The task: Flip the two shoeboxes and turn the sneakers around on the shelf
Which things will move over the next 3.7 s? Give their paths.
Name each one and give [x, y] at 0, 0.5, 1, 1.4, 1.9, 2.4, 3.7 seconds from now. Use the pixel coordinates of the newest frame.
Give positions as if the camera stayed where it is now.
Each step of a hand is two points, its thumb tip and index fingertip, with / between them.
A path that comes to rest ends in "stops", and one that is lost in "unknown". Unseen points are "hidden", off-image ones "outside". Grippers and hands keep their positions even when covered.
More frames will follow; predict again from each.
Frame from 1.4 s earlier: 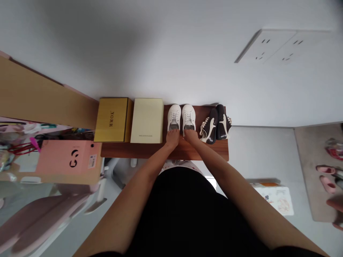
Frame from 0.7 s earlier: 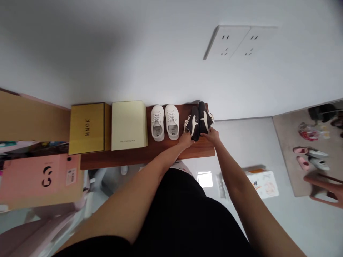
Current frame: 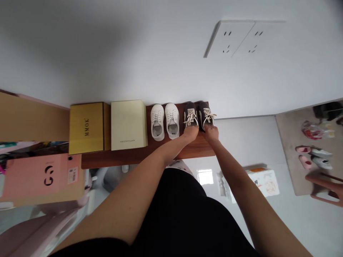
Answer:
gold shoebox: [88, 128] [88, 128] [88, 128] [88, 128] [88, 129] hidden [98, 129]
cream shoebox: [129, 125] [129, 125] [129, 125] [129, 125] [130, 127] [117, 136] [133, 128]
left hand: [196, 134]/[197, 131] [198, 133]/[198, 131] [174, 137]/[174, 139] [110, 156]/[112, 161] [85, 150]/[87, 151] unknown
right hand: [203, 133]/[204, 131] [203, 132]/[203, 130] [194, 137]/[195, 136] [149, 153]/[152, 153] [133, 144]/[136, 145] [110, 152]/[125, 150] [129, 157]/[128, 155]

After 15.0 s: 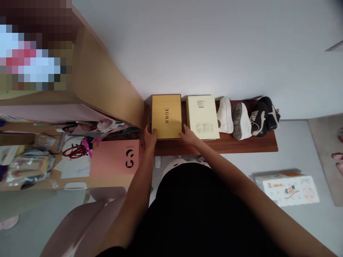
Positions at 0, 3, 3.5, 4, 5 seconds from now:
right hand: [179, 131]/[182, 125] [216, 131]/[211, 127] unknown

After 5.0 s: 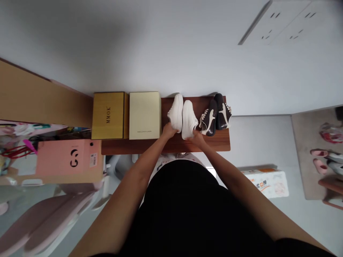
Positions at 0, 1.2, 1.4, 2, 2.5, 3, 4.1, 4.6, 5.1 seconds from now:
white sneaker: [189, 119] [188, 111] [188, 112] [188, 115] stops
black sneaker with cream stripe: [209, 119] [209, 119] [209, 119] [208, 118] [205, 113] [204, 110] [205, 113] stops
right hand: [186, 139]/[188, 135] [186, 132]/[184, 128] [185, 131]/[183, 128] [221, 126]/[228, 123] [218, 132]/[221, 129] [215, 128]/[217, 124] [188, 150]/[187, 148] [150, 137]/[150, 141] [146, 135]/[155, 133]

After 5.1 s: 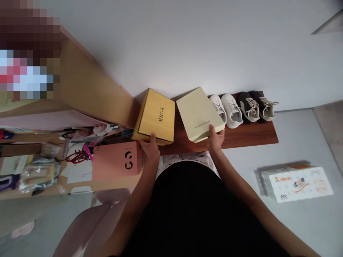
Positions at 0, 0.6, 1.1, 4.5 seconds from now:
gold shoebox: [161, 118] [162, 120] [164, 117] [176, 112]
right hand: [210, 127]/[213, 126] [193, 145]/[189, 144] [193, 142]/[190, 140] [278, 113]/[275, 114]

